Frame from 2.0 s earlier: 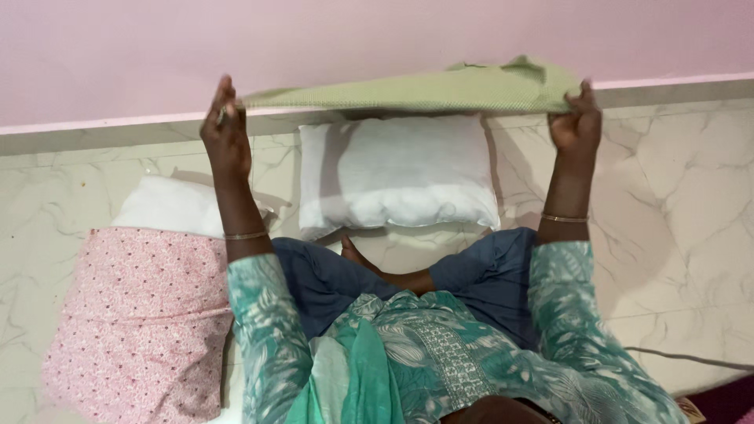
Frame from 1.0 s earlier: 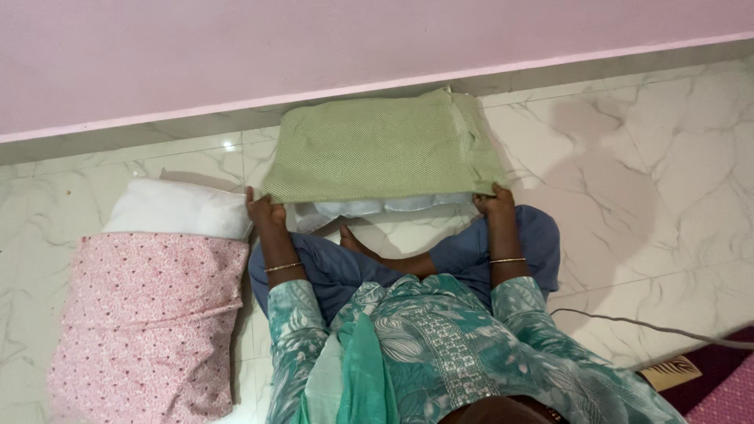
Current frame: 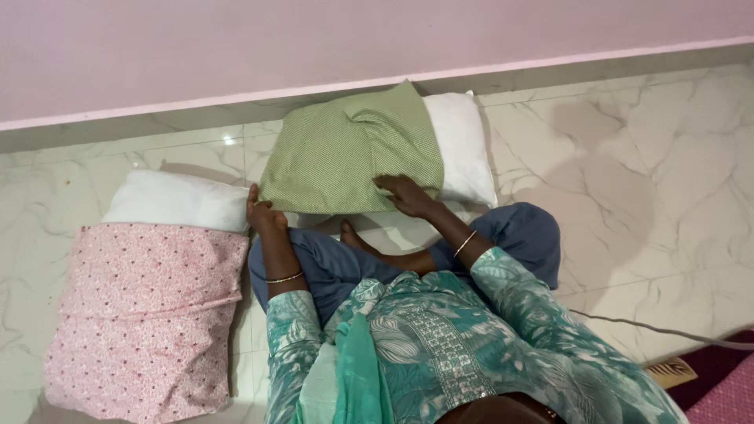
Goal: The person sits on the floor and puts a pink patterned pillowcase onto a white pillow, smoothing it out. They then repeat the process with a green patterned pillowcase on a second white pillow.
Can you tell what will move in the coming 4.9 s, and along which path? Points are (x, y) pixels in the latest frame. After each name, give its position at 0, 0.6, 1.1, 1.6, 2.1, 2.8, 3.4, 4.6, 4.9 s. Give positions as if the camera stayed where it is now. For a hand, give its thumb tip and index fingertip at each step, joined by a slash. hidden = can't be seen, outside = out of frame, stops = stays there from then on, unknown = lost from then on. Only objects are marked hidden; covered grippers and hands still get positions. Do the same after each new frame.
green patterned pillowcase: (356, 153) (363, 154) (365, 165) (369, 160) (365, 163) (364, 162) (377, 158) (362, 155) (363, 160)
left hand: (269, 202)/(253, 182) (292, 178)/(280, 167) (362, 122)/(349, 103) (368, 106)/(362, 81) (370, 185)/(348, 161) (388, 211)/(389, 183) (420, 221)/(419, 190) (278, 169)/(254, 191) (321, 177)/(310, 177)
right hand: (385, 196)/(375, 179) (396, 209)/(399, 185) (422, 215)/(435, 194) (428, 211)/(425, 206) (428, 207)/(423, 209) (440, 154)/(443, 154) (438, 101)/(456, 86) (480, 145)/(510, 147) (458, 159)/(478, 157)

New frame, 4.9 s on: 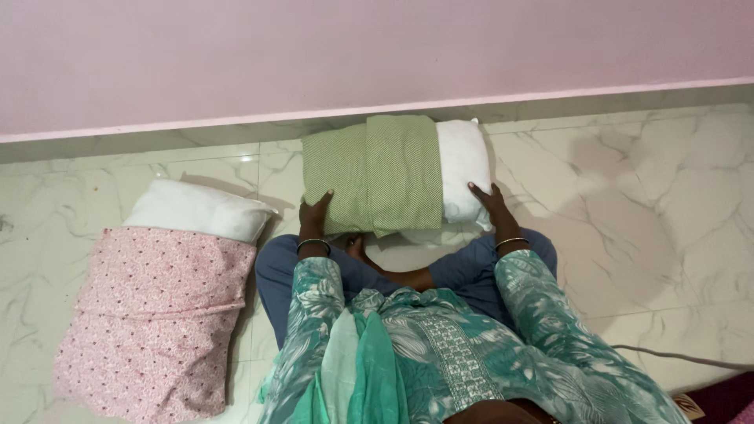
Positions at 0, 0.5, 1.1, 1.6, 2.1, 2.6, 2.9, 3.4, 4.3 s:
green patterned pillowcase: (372, 175) (375, 173) (374, 174) (369, 172) (363, 168) stops
white pillow: (461, 172) (463, 170) (460, 171) (458, 172) (454, 167) (454, 162) stops
left hand: (330, 191)/(319, 190) (345, 201)/(317, 197) (344, 201)/(327, 200) (342, 201)/(309, 193) (335, 197)/(291, 188) (369, 223)/(371, 183) (379, 227)/(370, 184) (369, 201)/(360, 181) (371, 220)/(363, 190)
right hand: (466, 179)/(486, 178) (464, 182)/(488, 188) (459, 188)/(472, 180) (454, 200)/(468, 180) (450, 207)/(473, 166) (448, 200)/(475, 167) (456, 187)/(485, 161) (450, 188)/(474, 161) (443, 200)/(464, 171)

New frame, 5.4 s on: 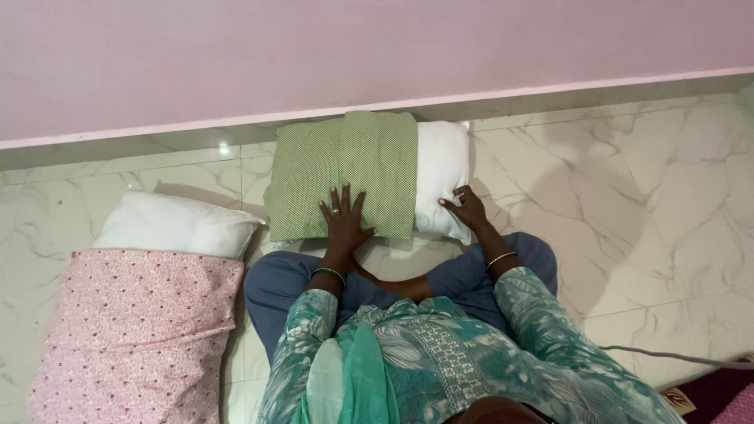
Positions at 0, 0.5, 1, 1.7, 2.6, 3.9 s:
white pillow: (439, 178) (442, 178) (441, 176) (445, 173) (437, 170) (430, 166)
left hand: (375, 232)/(362, 191) (382, 234)/(365, 194) (386, 230)/(367, 191) (401, 235)/(413, 210) (286, 190)/(262, 212) (309, 204)/(292, 202)
right hand: (437, 200)/(454, 192) (438, 199)/(456, 190) (439, 196)/(456, 186) (417, 218)/(427, 198) (438, 189)/(465, 182) (434, 198)/(447, 167)

